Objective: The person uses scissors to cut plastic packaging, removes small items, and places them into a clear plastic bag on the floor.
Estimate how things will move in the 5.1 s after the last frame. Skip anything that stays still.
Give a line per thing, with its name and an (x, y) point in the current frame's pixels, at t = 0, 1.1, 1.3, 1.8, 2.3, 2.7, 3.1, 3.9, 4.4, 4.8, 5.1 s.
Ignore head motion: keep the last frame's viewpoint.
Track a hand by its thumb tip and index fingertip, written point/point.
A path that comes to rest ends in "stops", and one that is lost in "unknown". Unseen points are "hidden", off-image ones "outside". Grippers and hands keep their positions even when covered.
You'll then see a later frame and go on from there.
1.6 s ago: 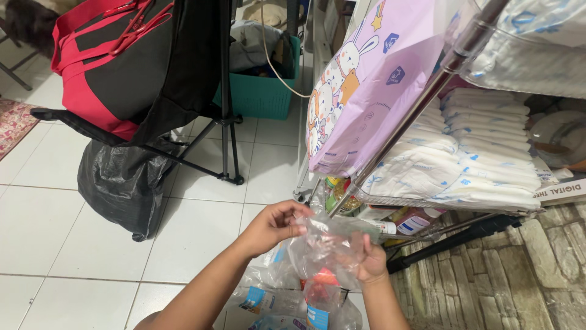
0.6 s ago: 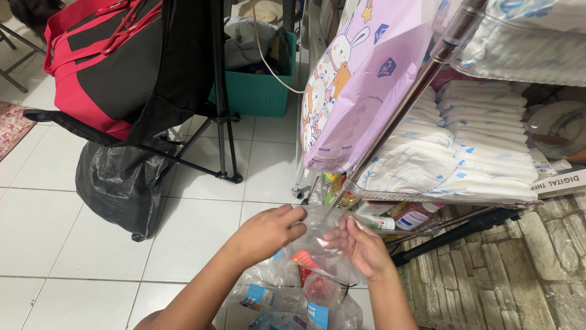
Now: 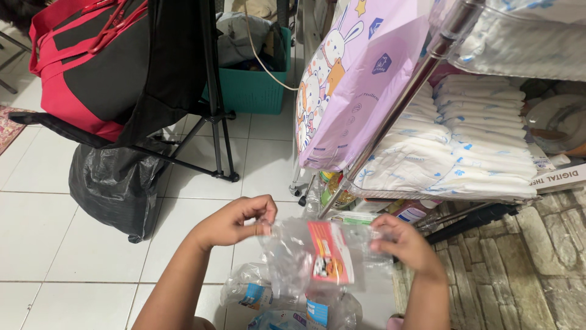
clear plastic bag with red label: (327, 254) (329, 242) (331, 238) (329, 255) (320, 265) (327, 250) (333, 257) (405, 275) (424, 287) (425, 284) (426, 262)
left hand: (273, 234)/(267, 224) (271, 188)/(285, 207) (296, 245)/(304, 212) (270, 225)/(283, 219) (306, 236)/(312, 231) (297, 236)/(300, 222) (309, 231)/(312, 216) (393, 307)/(387, 265) (377, 271)/(387, 266) (390, 291)/(409, 272) (366, 260)/(370, 257)
right hand: (373, 248)/(373, 231) (376, 241)/(376, 227) (382, 236)/(376, 227) (390, 249)/(387, 243) (311, 259)/(320, 227) (346, 229)/(349, 222) (365, 230)/(390, 201) (438, 247)/(438, 242) (490, 260)/(479, 263) (489, 274)/(486, 271) (499, 257)/(493, 256)

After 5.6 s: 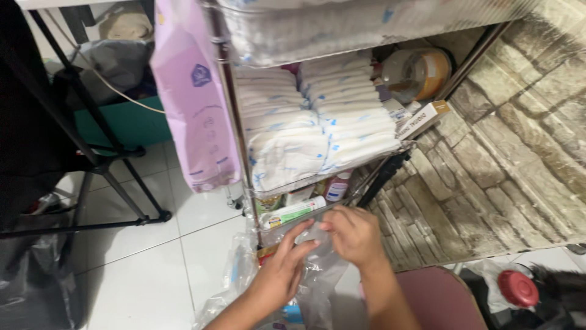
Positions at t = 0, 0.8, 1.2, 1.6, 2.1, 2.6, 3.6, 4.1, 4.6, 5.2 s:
clear plastic bag with red label: (319, 261) (253, 255) (227, 240) (233, 247) (235, 251) (232, 275) (221, 261) (211, 262) (205, 266) (192, 267)
clear plastic bag with blue label: (236, 266) hidden hidden hidden hidden hidden hidden (234, 256) (234, 260) (224, 255)
left hand: (303, 262)/(318, 241) (237, 274)/(221, 230) (213, 264)/(187, 222) (216, 268)/(199, 223) (214, 265)/(219, 245) (196, 266)/(200, 263) (198, 265)/(203, 248) (207, 279)/(190, 259) (214, 282)/(219, 260) (189, 213)/(195, 216)
right hand: (324, 221)/(328, 219) (268, 279)/(271, 273) (249, 278)/(249, 268) (253, 250)/(253, 231) (253, 249)/(247, 246) (259, 255)/(244, 257) (259, 259)/(252, 260) (252, 281)/(237, 277) (248, 269)/(246, 270) (271, 235)/(263, 217)

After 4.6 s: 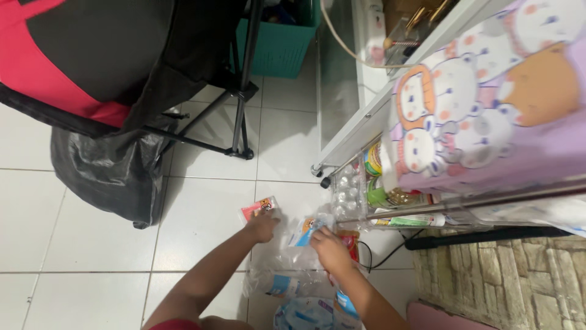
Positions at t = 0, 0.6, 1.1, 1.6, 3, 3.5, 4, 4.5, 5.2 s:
clear plastic bag with red label: (263, 218) (266, 224) (273, 234) stops
clear plastic bag with blue label: (308, 233) (340, 243) (350, 235) (342, 246) (295, 233) (289, 228) (301, 269) (294, 266) (313, 275)
left hand: (271, 238)/(279, 219) (326, 189)/(327, 194) (289, 171)/(291, 180) (289, 172)/(292, 186) (304, 212)/(299, 194) (277, 200)/(271, 172) (289, 259)/(286, 250) (281, 253)/(273, 246) (296, 256)/(302, 251)
right hand: (316, 246)/(314, 245) (382, 238)/(379, 215) (422, 227)/(422, 224) (403, 259)/(404, 247) (314, 205)/(314, 189) (318, 219)/(318, 212) (321, 260)/(323, 236) (333, 258)/(338, 255) (342, 301)/(346, 270)

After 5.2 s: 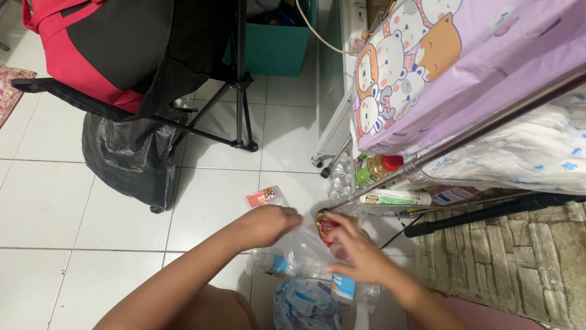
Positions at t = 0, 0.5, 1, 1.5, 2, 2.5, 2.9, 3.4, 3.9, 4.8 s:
clear plastic bag with red label: (269, 201) (269, 201) (269, 201) (269, 201) (269, 201) hidden hidden hidden hidden (254, 205)
clear plastic bag with blue label: (302, 246) (312, 213) (325, 214) (324, 228) (307, 232) (292, 207) (292, 198) (283, 220) (274, 201) (221, 207)
left hand: (288, 230)/(293, 225) (306, 224)/(287, 195) (281, 220)/(286, 210) (282, 230)/(274, 228) (305, 223)/(303, 205) (270, 198)/(264, 206) (279, 203)/(277, 188) (254, 202)/(265, 200) (254, 201)/(269, 195) (213, 208)/(212, 195)
right hand: (328, 269)/(332, 242) (340, 203)/(342, 204) (342, 221)/(378, 197) (386, 200)/(385, 201) (344, 193)/(346, 201) (309, 207)/(303, 188) (318, 190)/(322, 182) (305, 199)/(301, 194) (287, 204)/(285, 181) (266, 215)/(282, 197)

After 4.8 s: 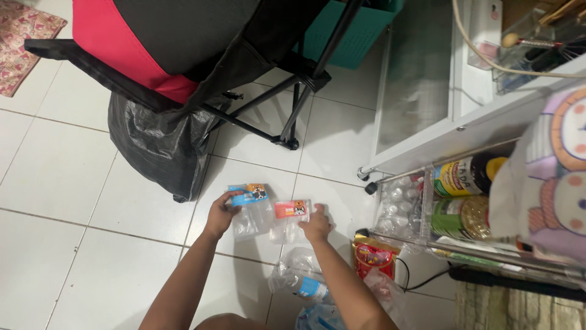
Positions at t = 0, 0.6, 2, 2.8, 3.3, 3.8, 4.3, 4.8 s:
clear plastic bag with red label: (291, 220) (313, 213) (306, 193) (355, 255) outside stops
clear plastic bag with blue label: (251, 209) (295, 207) hidden hidden hidden hidden hidden hidden
clear plastic bag with blue label: (307, 282) (307, 282) (307, 282) (307, 282) (324, 286) (356, 279) (422, 298) (455, 308)
clear plastic bag with blue label: (383, 291) (383, 291) hidden (383, 317) outside outside outside outside
left hand: (242, 209)/(243, 194) (287, 211)/(296, 192) (297, 236)/(306, 195) (311, 233)/(314, 201) (328, 269)/(329, 265) (354, 245)/(354, 245) (361, 293)/(376, 252) (374, 279)/(360, 268)
right hand: (296, 223)/(316, 205) (319, 216)/(326, 212) (343, 197)/(364, 179) (371, 270)/(371, 270) (362, 273)/(363, 265) (414, 318)/(395, 263) (468, 261)/(461, 262) (541, 272)/(522, 272)

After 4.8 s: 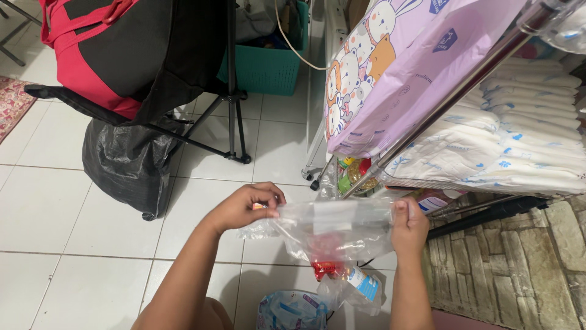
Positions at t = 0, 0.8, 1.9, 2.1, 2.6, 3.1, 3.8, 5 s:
clear plastic bag with blue label: (334, 227) (321, 223) (308, 235) (297, 224) (326, 228) (309, 236) (319, 239) (320, 228)
left hand: (278, 218)/(269, 214) (310, 243)/(305, 212) (280, 226)/(292, 206) (255, 204)/(259, 201) (289, 272)/(299, 230) (288, 228)/(286, 232) (317, 237)/(312, 195) (319, 231)/(316, 215)
right hand: (400, 201)/(395, 207) (350, 212)/(351, 201) (351, 213)/(356, 210) (354, 221)/(357, 217) (366, 225)/(357, 224) (366, 246)/(367, 239) (330, 230)/(336, 210) (333, 208)/(334, 207)

